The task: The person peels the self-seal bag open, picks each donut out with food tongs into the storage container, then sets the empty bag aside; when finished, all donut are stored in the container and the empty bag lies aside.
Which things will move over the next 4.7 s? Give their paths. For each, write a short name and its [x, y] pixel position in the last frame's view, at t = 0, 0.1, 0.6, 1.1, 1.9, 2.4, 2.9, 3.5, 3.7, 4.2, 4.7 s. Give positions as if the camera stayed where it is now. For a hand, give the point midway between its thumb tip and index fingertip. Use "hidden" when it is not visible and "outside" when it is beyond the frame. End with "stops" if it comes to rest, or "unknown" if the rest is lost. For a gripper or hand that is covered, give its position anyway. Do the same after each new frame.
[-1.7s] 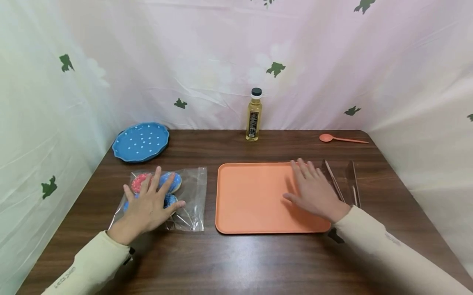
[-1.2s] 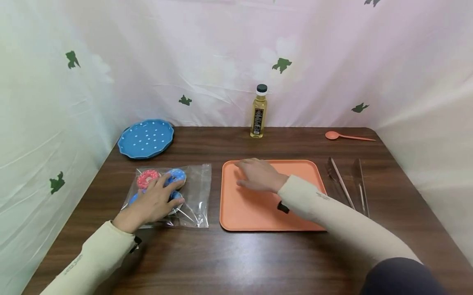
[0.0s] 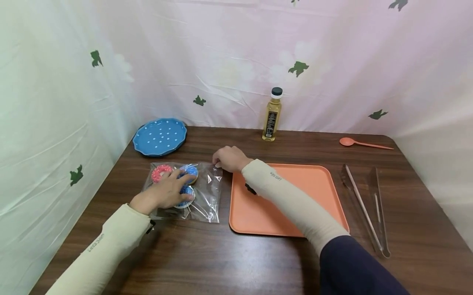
right hand: [217, 166] [217, 166] [220, 166] [230, 166] [222, 171] [214, 186] [214, 185] [212, 185] [213, 183] [213, 179] [223, 179]

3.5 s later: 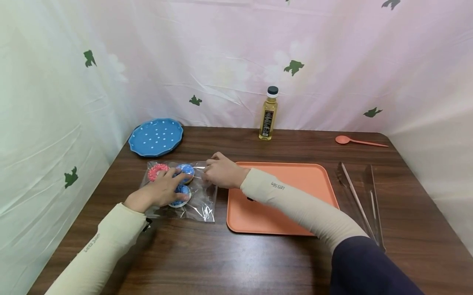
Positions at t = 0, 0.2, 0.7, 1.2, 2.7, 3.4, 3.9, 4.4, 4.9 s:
left hand: [193, 188] [193, 187] [193, 187] [186, 185] [187, 185] [186, 185] [181, 182] [178, 186] [178, 188]
right hand: [209, 185] [210, 183] [210, 179] [220, 178] [211, 196] [225, 198] [230, 199] [249, 193] [287, 191]

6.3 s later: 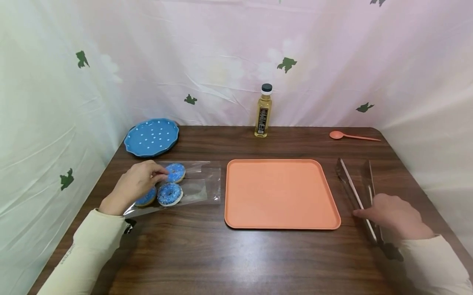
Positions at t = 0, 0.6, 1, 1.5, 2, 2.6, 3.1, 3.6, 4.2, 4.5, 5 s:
metal food tongs: [363, 200] [318, 168] [282, 168] [238, 175] [221, 179] [214, 182] [202, 184] [216, 182] [217, 182] [226, 181] [251, 176]
blue sprinkled donut with white base: [170, 194] [170, 194] [170, 194] [170, 194] [170, 194] [170, 194] [170, 194] [183, 190] [191, 190] [198, 187] [220, 178]
right hand: [372, 216] [343, 183] [305, 176] [264, 180] [247, 182] [239, 184] [227, 183] [241, 182] [240, 183] [248, 182] [274, 180]

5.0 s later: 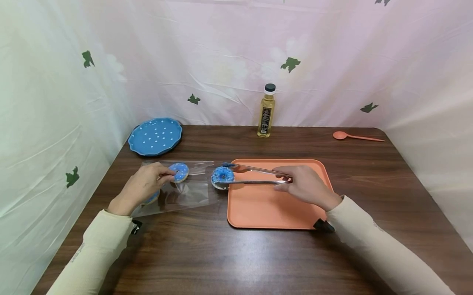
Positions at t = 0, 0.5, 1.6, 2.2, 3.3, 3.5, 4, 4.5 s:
metal food tongs: [254, 175] [278, 173] [294, 175] [287, 170] [242, 176] [234, 177] [234, 175] [236, 172]
blue sprinkled donut with white base: [222, 177] [248, 171] [263, 169] stops
right hand: [277, 180] [302, 181] [318, 183] [312, 178] [263, 180] [255, 181] stops

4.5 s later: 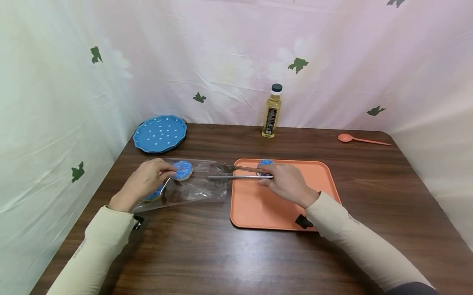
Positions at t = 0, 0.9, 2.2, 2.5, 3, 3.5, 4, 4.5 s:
metal food tongs: [240, 172] [216, 173] [205, 173] [206, 174] [231, 177] [225, 177] [234, 178] [261, 175]
blue sprinkled donut with tan base: [183, 170] [183, 170] [180, 169] [180, 170] [198, 175] [201, 176] [208, 176] [232, 170]
right hand: [261, 178] [239, 176] [228, 177] [229, 178] [251, 183] [246, 182] [254, 183] [282, 182]

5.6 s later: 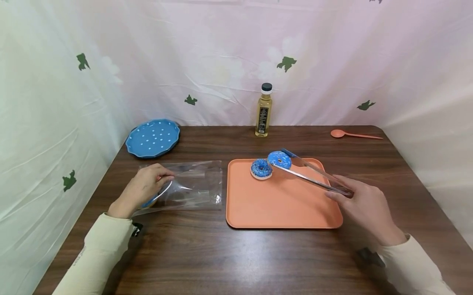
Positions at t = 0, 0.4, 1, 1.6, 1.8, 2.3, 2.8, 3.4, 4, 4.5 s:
metal food tongs: [310, 174] [319, 177] [324, 180] [310, 170] [299, 169] [274, 173] [252, 175] [232, 179] [210, 182] [198, 183]
blue sprinkled donut with tan base: [279, 161] [290, 166] [295, 167] stops
right hand: [336, 185] [343, 189] [349, 191] [333, 180] [323, 180] [298, 181] [275, 183] [255, 182] [233, 184] [217, 182]

